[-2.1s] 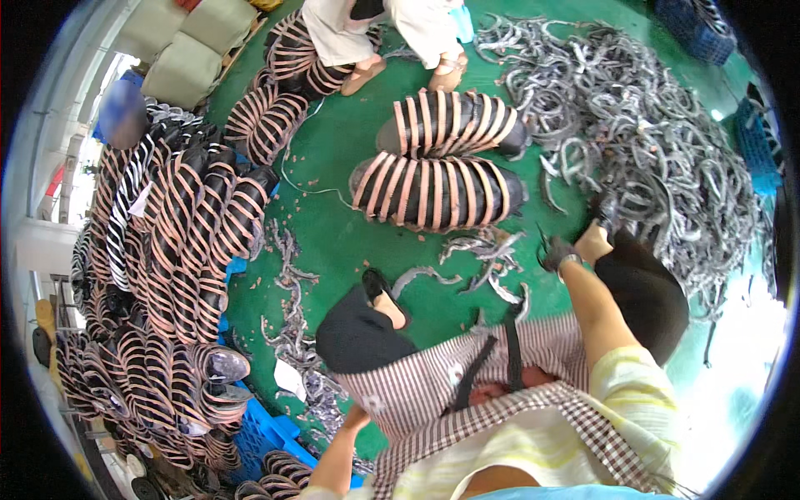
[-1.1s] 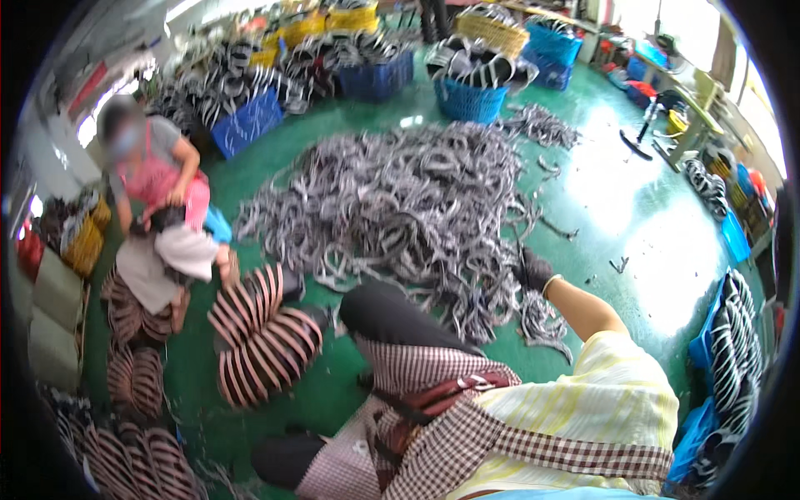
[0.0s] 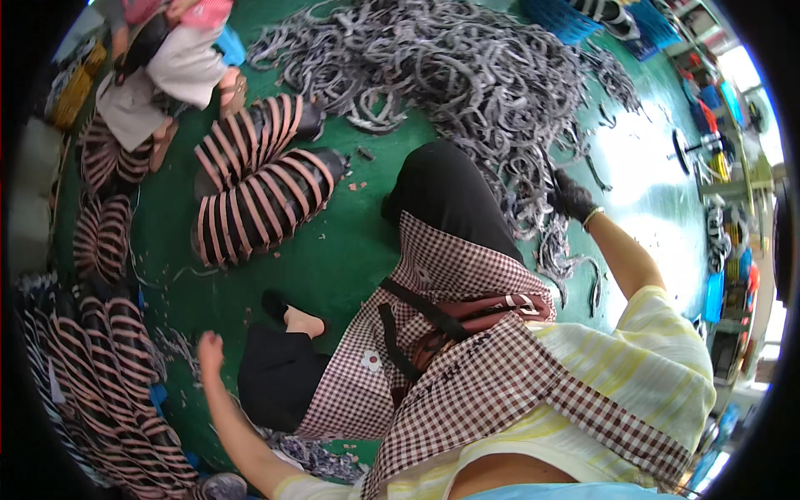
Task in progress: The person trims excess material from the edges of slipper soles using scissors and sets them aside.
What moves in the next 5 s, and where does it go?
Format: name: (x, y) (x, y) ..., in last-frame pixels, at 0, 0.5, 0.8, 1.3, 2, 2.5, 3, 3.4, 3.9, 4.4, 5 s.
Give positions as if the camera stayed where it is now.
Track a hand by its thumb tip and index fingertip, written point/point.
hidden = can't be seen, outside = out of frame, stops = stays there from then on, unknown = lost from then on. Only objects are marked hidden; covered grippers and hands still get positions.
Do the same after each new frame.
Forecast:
black-handled scissors: (551, 175) (507, 183) (460, 192) (314, 226) (363, 199) (413, 234) (420, 212) (404, 199) (398, 209) (373, 231) (448, 130)
black fur-lined slipper upper: (208, 232) (198, 237) (216, 244) (230, 287) (351, 317) (380, 294) (380, 294) (314, 311) (317, 326) (351, 238) (432, 229)
left hand: (217, 336)/(212, 333) (223, 248)/(216, 243) (237, 247)/(235, 250) (216, 252)/(211, 234) (369, 336)/(342, 304) (414, 365)/(410, 353) (412, 371)/(409, 358) (379, 370)/(380, 353) (366, 373)/(367, 356) (336, 216)/(339, 217) (382, 205)/(375, 198)
right hand: (548, 196)/(554, 167) (528, 193)/(519, 182) (547, 172)/(538, 159) (346, 208)/(309, 185) (405, 210)/(379, 186) (437, 232)/(405, 208) (441, 229)/(419, 194) (437, 171)/(410, 148) (431, 186)/(402, 161) (402, 221)/(382, 187) (448, 159)/(429, 139)

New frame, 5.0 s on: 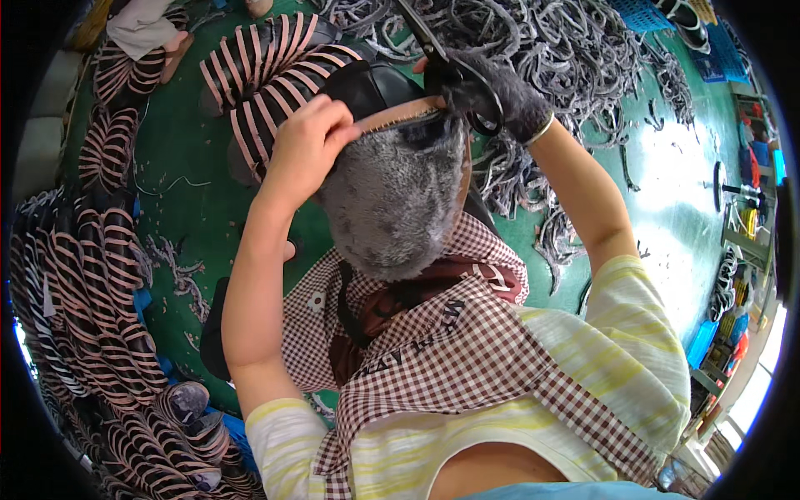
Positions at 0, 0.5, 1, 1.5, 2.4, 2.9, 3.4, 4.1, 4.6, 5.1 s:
black-handled scissors: (445, 65) (443, 48) (420, 38) (351, 141) (340, 182) (321, 189) (328, 197) (333, 201) (331, 195) (347, 173)
black fur-lined slipper upper: (390, 172) (367, 177) (295, 120) (236, 201) (241, 212) (250, 196) (276, 194) (264, 198) (267, 192) (334, 186)
left hand: (353, 134)/(346, 126) (257, 130)/(285, 122) (333, 183)/(338, 153) (224, 232)/(224, 207) (230, 246)/(239, 229) (294, 221)/(304, 229) (197, 180)/(226, 174) (270, 217)/(280, 211) (311, 223)/(307, 210) (305, 217)/(325, 207)
right hand: (438, 97)/(421, 71) (424, 102)/(406, 60) (369, 81)/(379, 45) (367, 173)/(363, 118) (372, 213)/(341, 165) (350, 234)/(334, 175) (354, 220)/(343, 184) (351, 233)/(344, 188) (360, 224)/(348, 183) (401, 145)/(382, 129)

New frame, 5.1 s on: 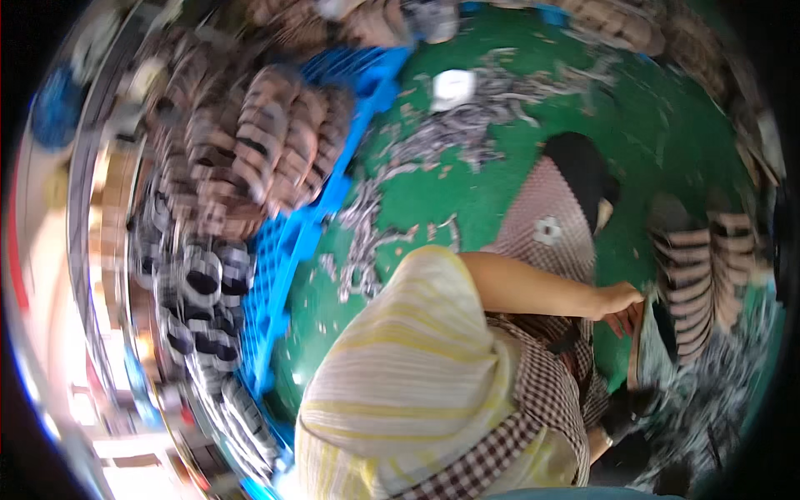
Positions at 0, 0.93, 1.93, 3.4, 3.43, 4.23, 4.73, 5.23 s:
black-handled scissors: (665, 381) (665, 394) (676, 377) (688, 370) (687, 369) (706, 394) (723, 374) (709, 364)
black fur-lined slipper upper: (652, 344) (708, 298) (720, 354) (716, 364) (716, 364) (703, 371) (702, 376) (685, 368)
left hand: (644, 306)/(638, 320) (684, 263)/(684, 263) (692, 301)/(699, 304) (664, 344)/(671, 345) (664, 343)/(671, 345) (641, 309)/(652, 311) (708, 292)/(726, 299) (694, 284)/(699, 285)
right hand: (638, 384)/(655, 375) (676, 398)/(689, 389) (649, 394)/(680, 390) (675, 390)/(698, 375) (673, 390)/(695, 375) (688, 390)/(711, 384) (695, 389)/(723, 383) (693, 385)/(713, 375)

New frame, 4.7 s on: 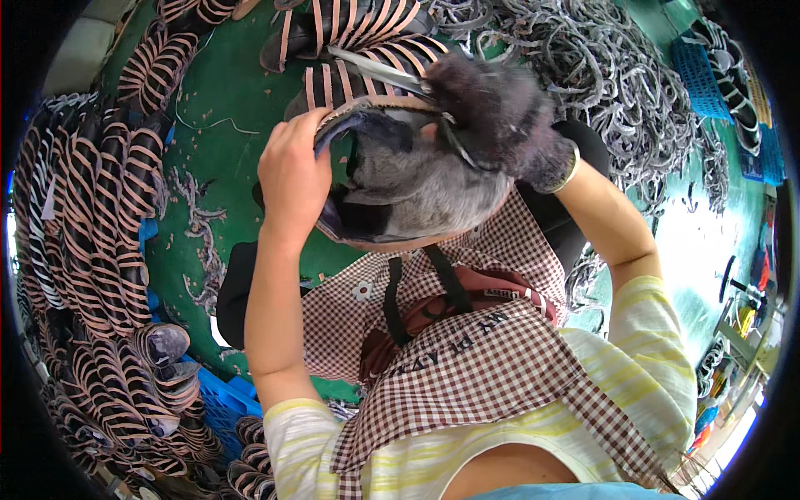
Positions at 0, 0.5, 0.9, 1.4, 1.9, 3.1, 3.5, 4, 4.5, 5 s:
black-handled scissors: (422, 87) (419, 109) (447, 78) (436, 79) (388, 125) (563, 113) (558, 93) (583, 95) (550, 61) (469, 155)
black fur-lined slipper upper: (406, 172) (407, 188) (387, 181) (411, 198) stops
black fur-lined slipper upper: (308, 90) (308, 90) (308, 90) (297, 69) (302, 110) (741, 351) (565, 202) (492, 198) (416, 103) (331, 186)
left hand: (325, 143)/(326, 109) (325, 160)/(329, 143) (378, 228)/(375, 224) (309, 120)/(303, 117) (281, 119)/(287, 101) (457, 124)/(464, 109) (438, 128)/(434, 121) (370, 80)/(392, 81) (406, 173)/(412, 148) (319, 204)/(311, 169)
right hand: (448, 142)/(436, 84) (452, 128)/(434, 95) (459, 98)/(452, 74) (447, 101)/(440, 70) (418, 124)/(393, 90) (557, 134)/(564, 97) (551, 132)/(545, 96) (550, 128)/(550, 88) (497, 85)/(509, 54) (473, 191)/(493, 135)

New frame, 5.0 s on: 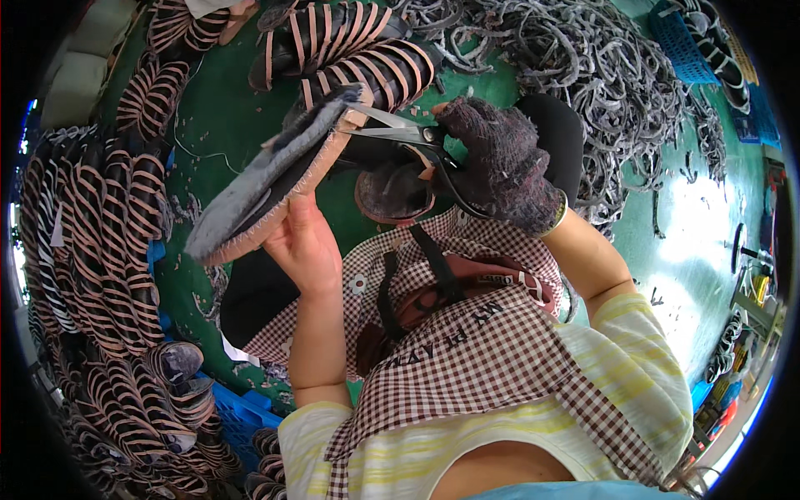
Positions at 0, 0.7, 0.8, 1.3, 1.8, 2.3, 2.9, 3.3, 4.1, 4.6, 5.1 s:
black-handled scissors: (425, 135) (432, 138) (418, 152) (406, 174) (394, 174) (393, 180) (394, 178) (396, 181) (438, 118) (418, 185) (409, 191)
black fur-lined slipper upper: (288, 169) (275, 173) (283, 176) (293, 180) (318, 171) (310, 176) (319, 176) (315, 174) (349, 177) (296, 188) (307, 190)
left hand: (291, 195)/(281, 165) (260, 213)/(255, 183) (269, 215)/(271, 189) (315, 204)/(324, 193) (374, 199)/(387, 199) (279, 166)/(301, 152) (327, 179)/(352, 175) (363, 192)/(365, 190) (295, 190)/(313, 177) (238, 210)/(244, 185) (249, 207)/(256, 182)
right hand: (436, 169)/(443, 113) (446, 164)/(441, 115) (438, 176)/(426, 124) (434, 206)/(419, 159) (411, 208)/(407, 156) (403, 205)/(397, 161) (414, 208)/(408, 168) (412, 196)/(398, 165) (421, 146)/(411, 124) (440, 212)/(428, 168) (431, 226)/(420, 174)

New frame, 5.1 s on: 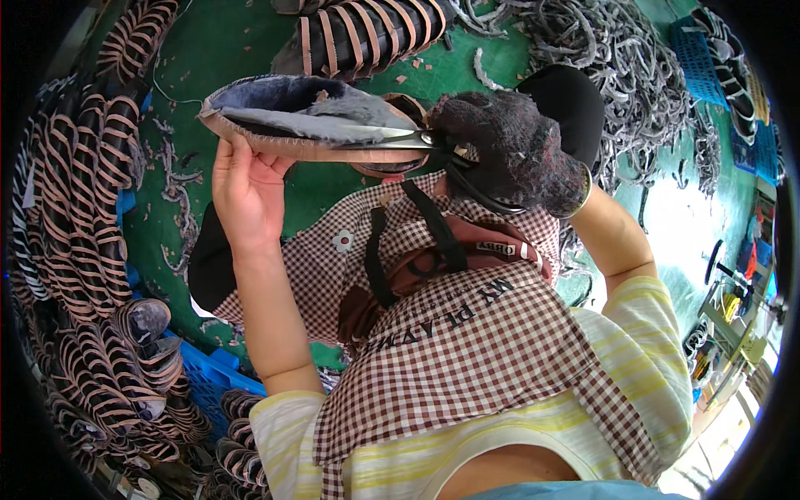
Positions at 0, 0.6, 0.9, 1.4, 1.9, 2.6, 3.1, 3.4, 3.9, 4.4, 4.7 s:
black-handled scissors: (425, 139) (407, 135) (389, 136) (408, 105) (433, 57) (357, 66) (470, 0) outside (364, 55) (418, 58) (563, 28)
black fur-lined slipper upper: (310, 120) (314, 123) (302, 114) (358, 132) (373, 133) (308, 76) (365, 142) (362, 150) (362, 150) (362, 150) hidden
black fur-lined slipper upper: (299, 47) (299, 47) (299, 47) (299, 47) (299, 47) (299, 47) (299, 47) outside (261, 32) (337, 35) (459, 82)
left hand: (229, 144)/(239, 115) (292, 142)/(304, 119) (317, 156)/(324, 137) (338, 182)/(345, 166) (344, 209)/(348, 187) (233, 75)/(261, 63) (403, 138)/(393, 154) (310, 70)/(303, 64) (251, 69)/(255, 57) (284, 33)/(310, 28) (453, 48)/(462, 29)
right hand: (444, 182)/(440, 121) (428, 171)/(427, 112) (416, 182)/(409, 109) (424, 150)/(414, 93) (430, 73)/(427, 34) (391, 76)/(379, 51) (450, 15)/outside (426, 15)/outside (392, 57)/(370, 22) (448, 84)/(437, 36) (545, 58)/(560, 13)

